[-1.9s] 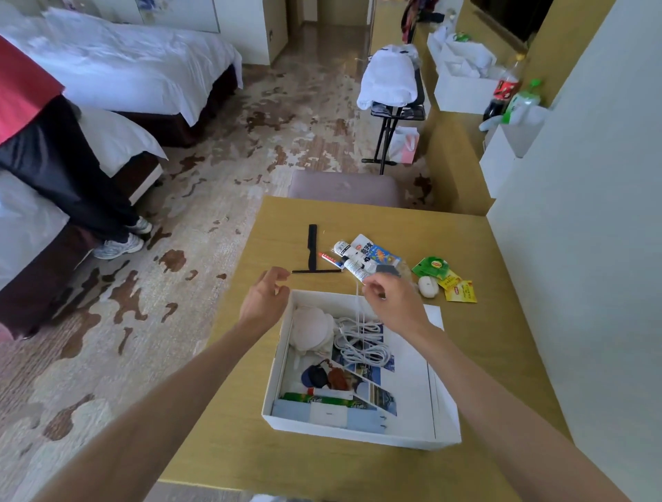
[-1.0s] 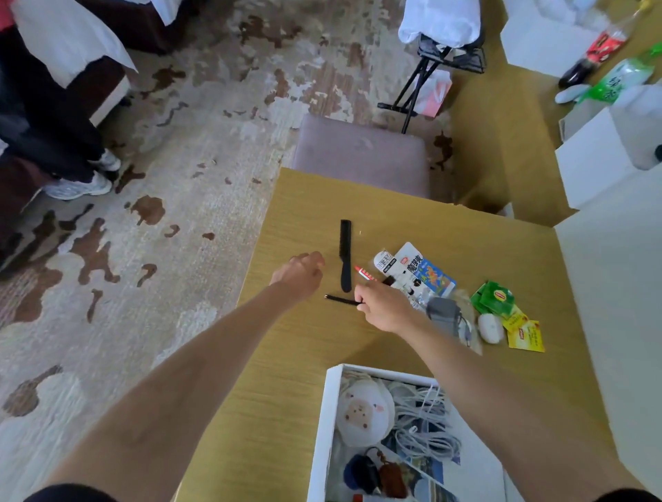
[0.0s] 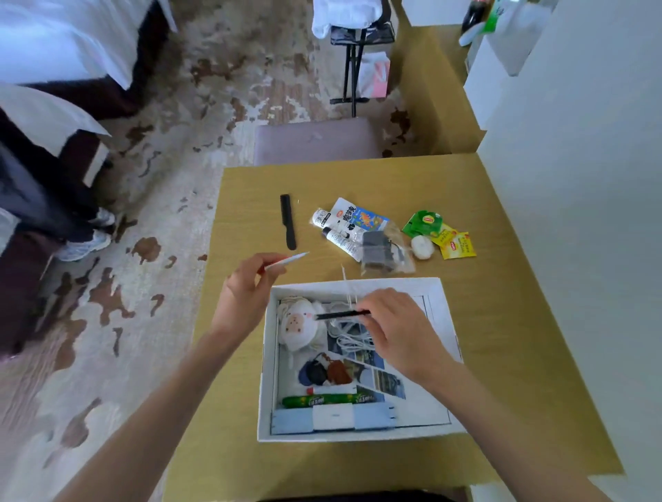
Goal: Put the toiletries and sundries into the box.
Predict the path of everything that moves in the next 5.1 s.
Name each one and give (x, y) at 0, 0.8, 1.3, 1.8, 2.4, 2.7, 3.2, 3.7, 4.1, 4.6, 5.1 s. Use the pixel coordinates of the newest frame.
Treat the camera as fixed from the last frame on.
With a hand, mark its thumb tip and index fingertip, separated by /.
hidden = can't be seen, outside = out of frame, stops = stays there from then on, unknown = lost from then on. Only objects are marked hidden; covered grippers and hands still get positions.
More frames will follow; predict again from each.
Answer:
thin black toothbrush: (343, 314) (370, 382) (370, 382) (370, 382) (370, 382) (370, 382) hidden hidden hidden hidden hidden
small red and white toothpaste tube: (284, 261) (346, 379) (340, 382) stops
black comb: (288, 220) (288, 220) (288, 220) (289, 213) (294, 207) (300, 280) (330, 354) (347, 385) (336, 393) stops
white tube with black cap: (343, 243) (343, 243) (343, 243) (331, 246) (341, 210) (355, 312) (336, 365) (353, 364) (341, 366) stops
long white printed packet: (341, 228) (341, 228) (341, 228) (341, 228) (341, 228) (341, 228) (341, 228) (341, 228) (341, 228) (341, 228) (357, 241)
gray charger in clear bag: (383, 252) (383, 252) (383, 252) (383, 252) (383, 252) (383, 252) (383, 252) (383, 252) (383, 252) (376, 251) (385, 265)
left hand: (279, 264)/(284, 260) (339, 380)/(341, 376) (298, 238)/(302, 236) (294, 225)/(280, 216) (282, 224)/(284, 216) (285, 306)/(288, 290) (305, 371)/(317, 360) (331, 377)/(338, 371) (307, 295)/(315, 291) (330, 235)/(337, 221) (340, 249)/(343, 228)
right hand: (362, 315)/(359, 310) (383, 343)/(378, 330) (359, 243)/(356, 239) (336, 246)/(341, 242) (335, 218)/(340, 215) (356, 327)/(357, 311) (357, 361)/(345, 349) (375, 377)/(368, 377) (377, 306)/(381, 303) (373, 260)/(372, 217) (370, 274)/(378, 240)

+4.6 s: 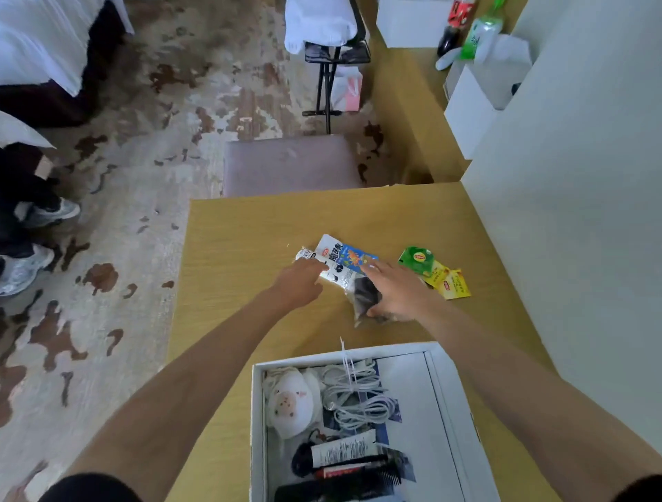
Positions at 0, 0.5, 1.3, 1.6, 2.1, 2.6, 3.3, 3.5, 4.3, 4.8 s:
long white printed packet: (333, 271) (346, 284) (340, 360) (350, 390) (345, 381) (335, 371) (338, 383) (342, 388) (347, 449) (357, 492)
gray charger in clear bag: (368, 297) (378, 312) (425, 377) (420, 391) (411, 389) (407, 382) (408, 396) (403, 391) (410, 387) (410, 387)
left hand: (318, 284)/(324, 265) (328, 295)/(330, 270) (332, 393)/(327, 374) (341, 419)/(337, 397) (335, 405)/(333, 385) (321, 393)/(325, 379) (327, 411)/(326, 392) (330, 416)/(328, 388) (330, 466)/(342, 434) (306, 492)/(341, 469)
right hand: (367, 312)/(364, 261) (364, 327)/(370, 286) (424, 383)/(434, 340) (414, 379)/(436, 360) (413, 371)/(424, 361) (404, 367)/(395, 351) (409, 425)/(402, 384) (420, 413)/(396, 375) (398, 446)/(395, 417) (410, 497)/(406, 474)

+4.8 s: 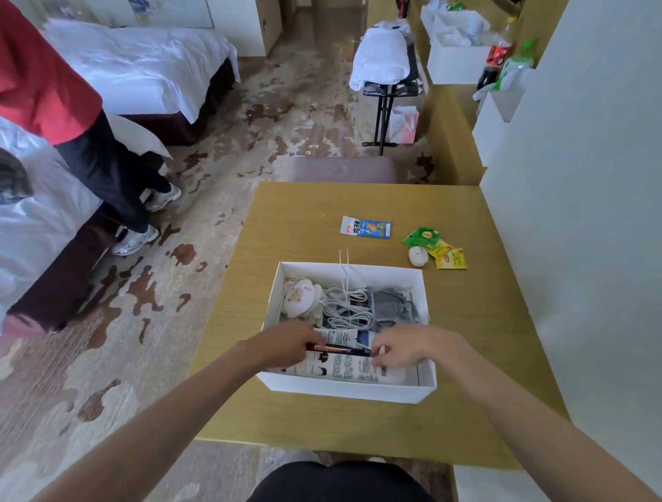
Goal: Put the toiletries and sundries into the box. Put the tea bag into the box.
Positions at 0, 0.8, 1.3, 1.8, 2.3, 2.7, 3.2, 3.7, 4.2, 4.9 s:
blue and white snack packet: (365, 228) (365, 228) (367, 229) (355, 236) (323, 248) (309, 283) (332, 303) (322, 310) stops
small white rounded case: (418, 256) (418, 256) (410, 256) (420, 238) (374, 291) (355, 320) (360, 331) stops
left hand: (298, 342)/(327, 342) (346, 233)/(358, 236) (360, 238)/(361, 224) (339, 232)/(343, 231) (305, 254)/(311, 254) (292, 289)/(298, 288) (311, 292)/(321, 289) (309, 296)/(318, 286) (381, 222)/(386, 222) (430, 236)/(407, 225)
right hand: (370, 359)/(374, 357) (416, 244)/(411, 247) (404, 259)/(411, 248) (408, 239)/(414, 228) (364, 302)/(360, 281) (347, 332)/(345, 311) (368, 330)/(368, 325) (384, 312)/(385, 287) (452, 262)/(450, 254) (449, 268)/(448, 264)

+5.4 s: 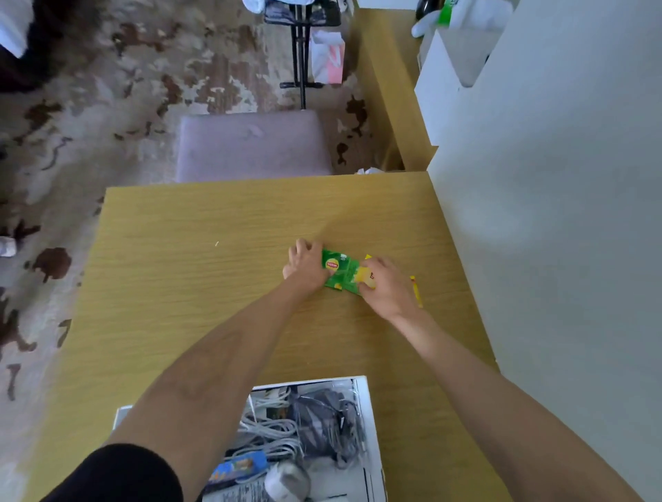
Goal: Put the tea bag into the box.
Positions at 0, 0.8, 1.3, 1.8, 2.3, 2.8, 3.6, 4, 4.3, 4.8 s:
green tea bag: (332, 265) (282, 277) (339, 311) (345, 491) (347, 496) (332, 483) outside stops
green tea bag: (349, 278) (336, 280) (359, 348) outside (349, 501) (333, 489) outside stops
yellow tea bag: (365, 273) (365, 273) (365, 273) (365, 273) (365, 273) (365, 273) (365, 273) (365, 273) (365, 273) (381, 295)
yellow tea bag: (415, 291) (415, 291) (415, 291) (415, 291) (415, 291) (415, 291) (415, 291) (415, 291) (415, 291) (408, 303)
left hand: (333, 270)/(322, 244) (283, 276)/(277, 272) (320, 316)/(329, 326) (333, 485)/(335, 472) outside/(286, 501) outside outside (302, 428)/(316, 416) (354, 348)/(361, 341) (375, 298)/(374, 276)
right hand: (360, 282)/(363, 262) (336, 280)/(351, 286) (359, 359)/(372, 365) (357, 495)/(349, 451) (351, 495)/(341, 470) (340, 478)/(324, 453) outside/(345, 487) (389, 427)/(379, 408) (421, 351)/(409, 339) (406, 311)/(419, 287)

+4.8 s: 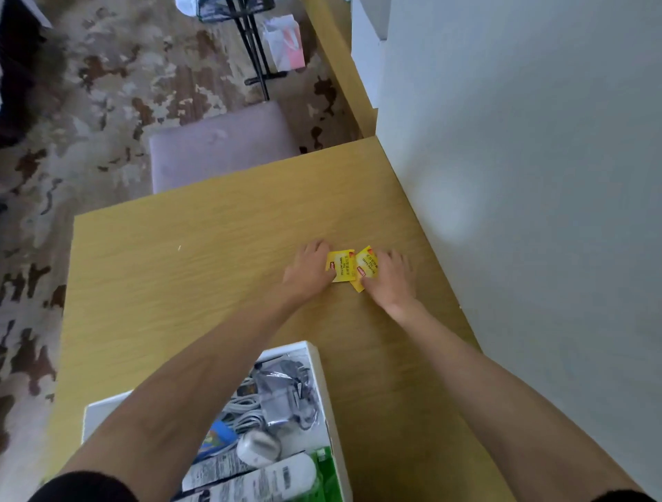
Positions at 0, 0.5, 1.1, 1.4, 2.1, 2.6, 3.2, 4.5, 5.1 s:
long white printed packet: (253, 485) (253, 485) (253, 485) (253, 485) (253, 485) (253, 469) (257, 481) outside outside
yellow tea bag: (341, 266) (334, 266) (254, 320) (234, 347) (257, 431) (287, 476) (283, 470) outside outside
yellow tea bag: (365, 268) (379, 269) (277, 313) (241, 343) (262, 432) (292, 477) (287, 471) outside outside
left hand: (331, 270)/(329, 249) (323, 270)/(329, 253) (245, 300)/(246, 303) (228, 332)/(227, 329) (250, 414)/(236, 421) outside/(263, 471) outside (176, 472)/(196, 463) (105, 480)/(82, 432)
right hand: (363, 277)/(374, 251) (383, 278)/(374, 281) (292, 308)/(293, 324) (256, 342)/(279, 313) (269, 424)/(274, 366) (291, 456)/(297, 443) (286, 450)/(276, 424) (285, 419)/(274, 404) (309, 437)/(300, 421)

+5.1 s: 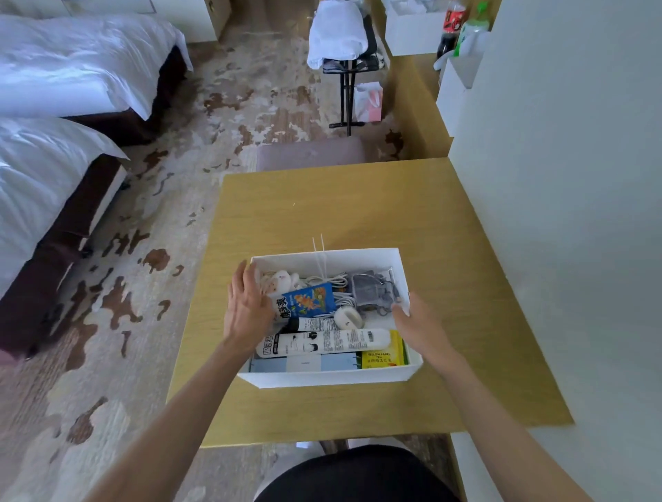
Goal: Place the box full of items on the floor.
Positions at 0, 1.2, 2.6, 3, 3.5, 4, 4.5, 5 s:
white cardboard box: (330, 317) (228, 330) outside outside hidden outside outside outside
left hand: (258, 301)/(254, 265) (138, 374)/(140, 376) outside unknown
right hand: (394, 303)/(387, 296) (308, 300)/(306, 309) outside outside unknown

